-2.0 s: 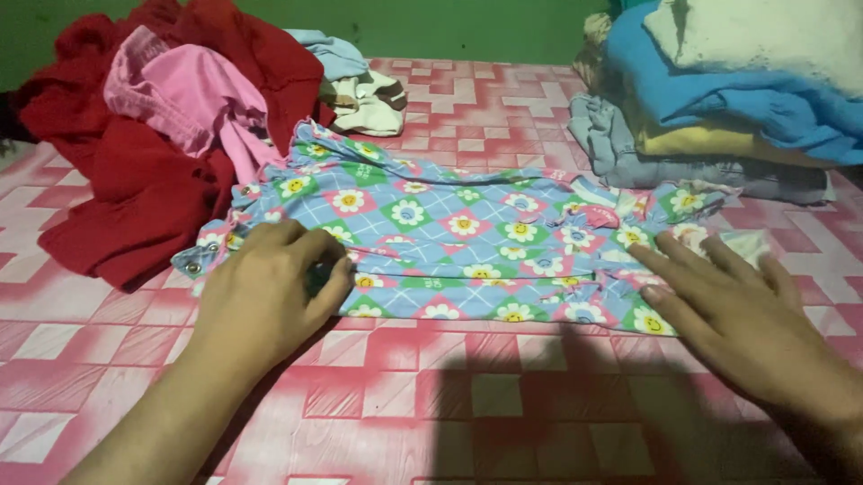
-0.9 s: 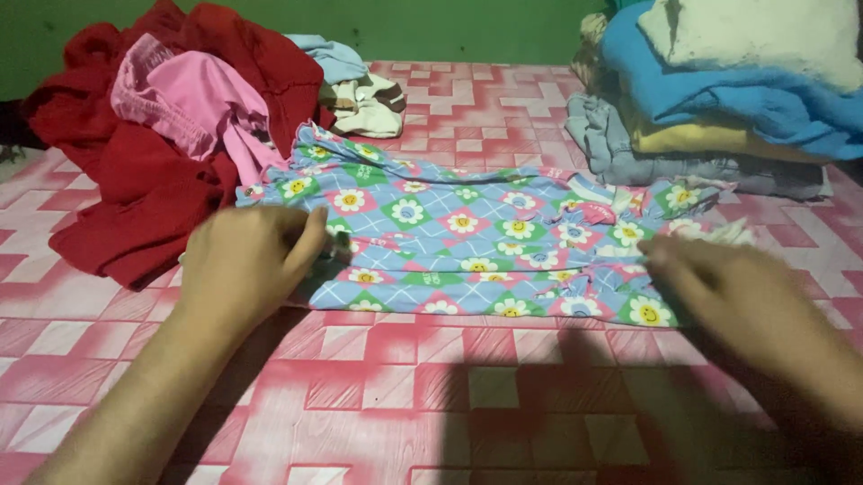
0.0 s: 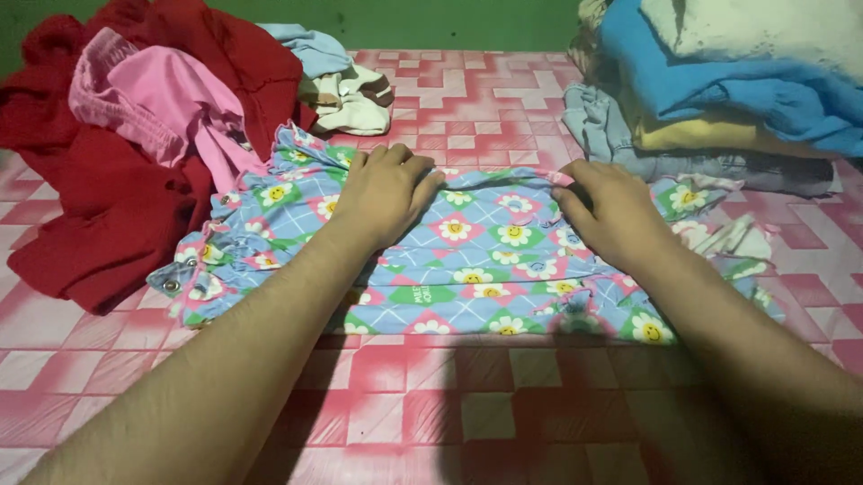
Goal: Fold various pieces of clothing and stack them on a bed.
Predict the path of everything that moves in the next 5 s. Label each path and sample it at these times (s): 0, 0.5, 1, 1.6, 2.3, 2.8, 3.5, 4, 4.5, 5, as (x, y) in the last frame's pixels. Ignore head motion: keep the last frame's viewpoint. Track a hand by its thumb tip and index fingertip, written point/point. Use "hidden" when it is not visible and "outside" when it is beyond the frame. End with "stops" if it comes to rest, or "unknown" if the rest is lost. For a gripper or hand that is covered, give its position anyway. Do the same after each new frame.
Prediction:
blue floral patterned garment: (469, 251) (473, 251) (471, 250) (468, 272) (464, 279) (462, 280) (460, 281) (474, 282) (458, 289) (432, 286)
left hand: (441, 187)/(427, 168) (428, 190)/(423, 164) (423, 182)/(418, 163) (370, 189)/(366, 178) (297, 211)/(308, 190) (324, 218)/(304, 228) (384, 243)/(369, 263) (383, 279)/(366, 256) (436, 273)/(426, 215) (354, 244)/(335, 194)
right hand: (555, 199)/(566, 186) (563, 184)/(577, 180) (560, 189)/(573, 179) (573, 223)/(576, 187) (582, 226)/(567, 197) (564, 241)/(573, 245) (630, 244)/(653, 231) (671, 273)/(701, 265) (480, 240)/(488, 199) (440, 270)/(450, 217)

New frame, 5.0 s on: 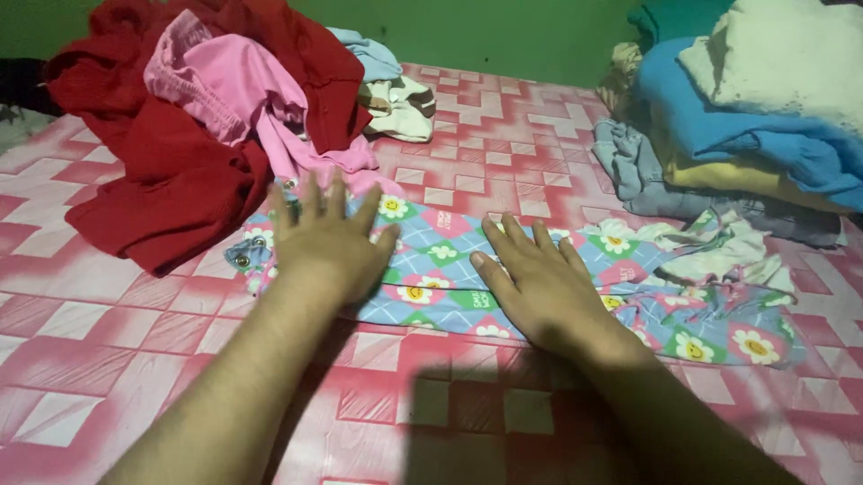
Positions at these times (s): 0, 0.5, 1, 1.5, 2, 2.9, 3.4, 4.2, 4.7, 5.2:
blue floral patterned garment: (472, 278) (474, 271) (508, 283) (515, 266) (568, 270) (586, 275) (598, 298) (577, 295) (618, 291) (627, 287)
left hand: (399, 233)/(383, 186) (370, 221)/(283, 199) (348, 195)/(344, 218) (329, 124)/(378, 147) (433, 213)/(438, 195) (480, 246)/(483, 164) (491, 311)/(506, 244) (500, 321)/(516, 245) (501, 327)/(509, 250) (498, 308)/(491, 231)
right hand: (479, 265)/(488, 219) (475, 266)/(490, 222) (343, 341)/(406, 196) (409, 248)/(423, 205) (506, 215)/(482, 199) (618, 236)/(580, 229) (633, 237)/(662, 202) (580, 264)/(599, 223) (512, 278)/(526, 230) (523, 281)/(548, 224)

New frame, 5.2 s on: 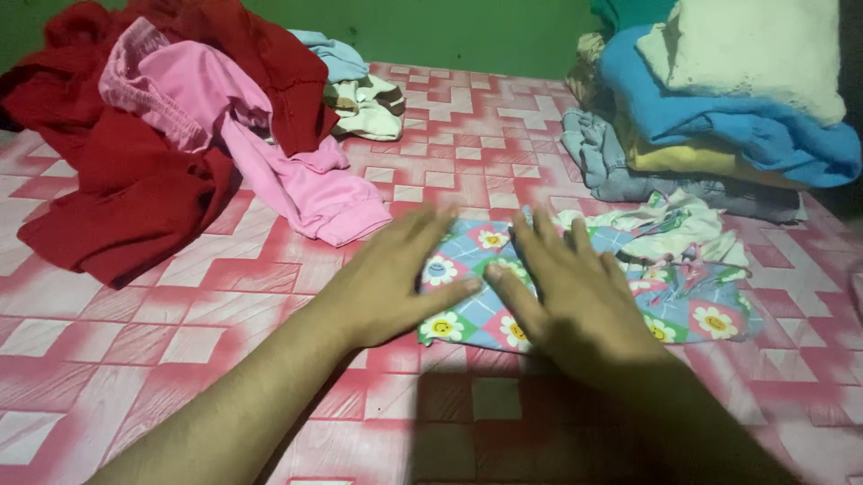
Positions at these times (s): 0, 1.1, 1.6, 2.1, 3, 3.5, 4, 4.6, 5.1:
blue floral patterned garment: (593, 272) (516, 231) (565, 194) (566, 218) (528, 189) (505, 207) (509, 213) (505, 219) (493, 225)
left hand: (471, 301)/(462, 227) (424, 134)/(410, 131) (491, 162)/(470, 137) (502, 206)/(501, 225) (469, 174)/(463, 167) (465, 197)/(449, 202) (483, 184)/(433, 137) (501, 196)/(478, 159) (482, 204)/(461, 174)
right hand: (495, 273)/(517, 215) (398, 291)/(463, 178) (556, 218)/(538, 210) (589, 224)/(556, 205) (636, 178)/(564, 159) (568, 219)/(553, 215) (563, 221)/(592, 167) (533, 212)/(536, 179) (509, 209)/(504, 184)

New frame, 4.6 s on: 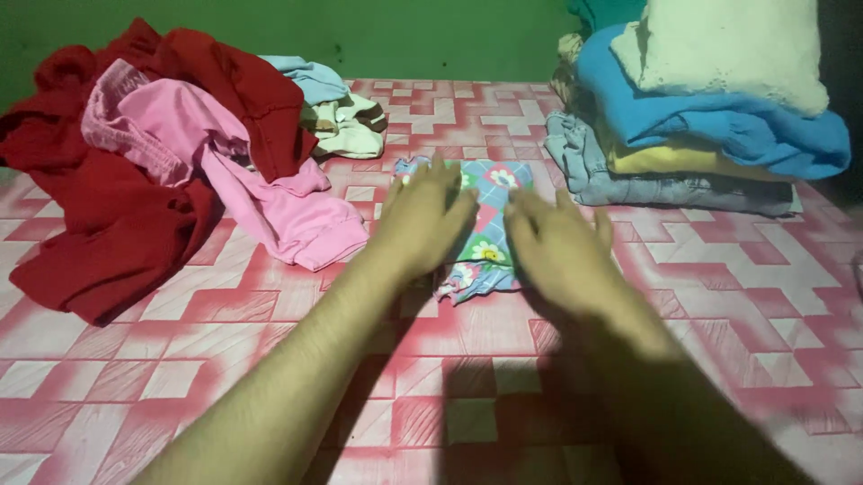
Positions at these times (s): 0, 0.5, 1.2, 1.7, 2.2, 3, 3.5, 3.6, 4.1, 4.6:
blue floral patterned garment: (483, 224) (472, 226) (469, 220) (466, 219) (467, 219) (475, 219) (479, 178) (466, 159) (515, 158) outside
left hand: (475, 202)/(453, 164) (460, 209)/(439, 180) (457, 206)/(435, 176) (460, 204)/(427, 165) (462, 206)/(431, 168) (454, 191)/(446, 190) (430, 177)/(463, 184) (417, 170)/(460, 173) (416, 182)/(452, 191) (395, 196)/(432, 210)
right hand: (508, 216)/(513, 182) (486, 214)/(481, 188) (485, 208)/(484, 179) (478, 212)/(485, 171) (482, 211)/(487, 172) (534, 202)/(541, 184) (580, 164)/(539, 172) (588, 160)/(508, 169) (569, 155)/(527, 153) outside

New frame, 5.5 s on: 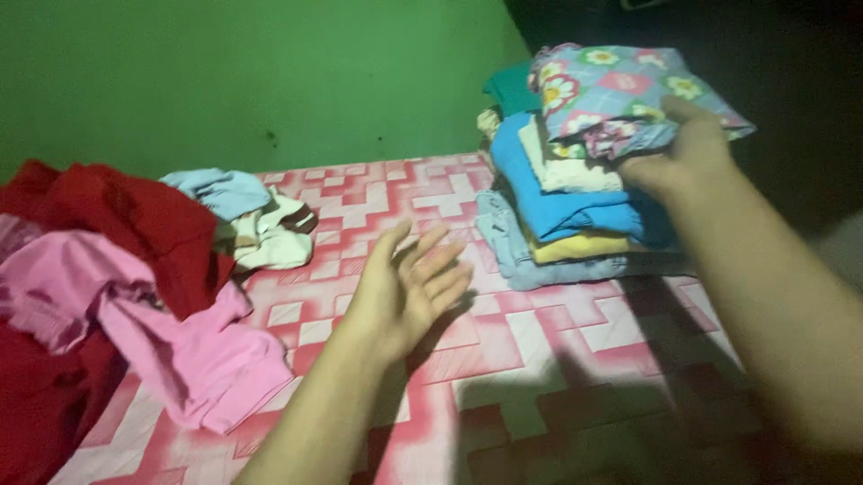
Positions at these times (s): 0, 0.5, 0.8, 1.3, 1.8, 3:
blue floral patterned garment: (631, 97) (673, 107) (655, 107) (634, 114) (620, 123) (635, 128)
left hand: (404, 224)/(448, 229) (637, 92)/(610, 54) (620, 140)/(588, 101) (609, 166)/(604, 107) (619, 151)/(590, 111) (370, 224)/(352, 190)
right hand: (663, 91)/(635, 84) (672, 108)/(636, 102) (661, 111)/(625, 108) (652, 90)/(648, 63) (634, 121)/(628, 107) (467, 192)/(454, 154)

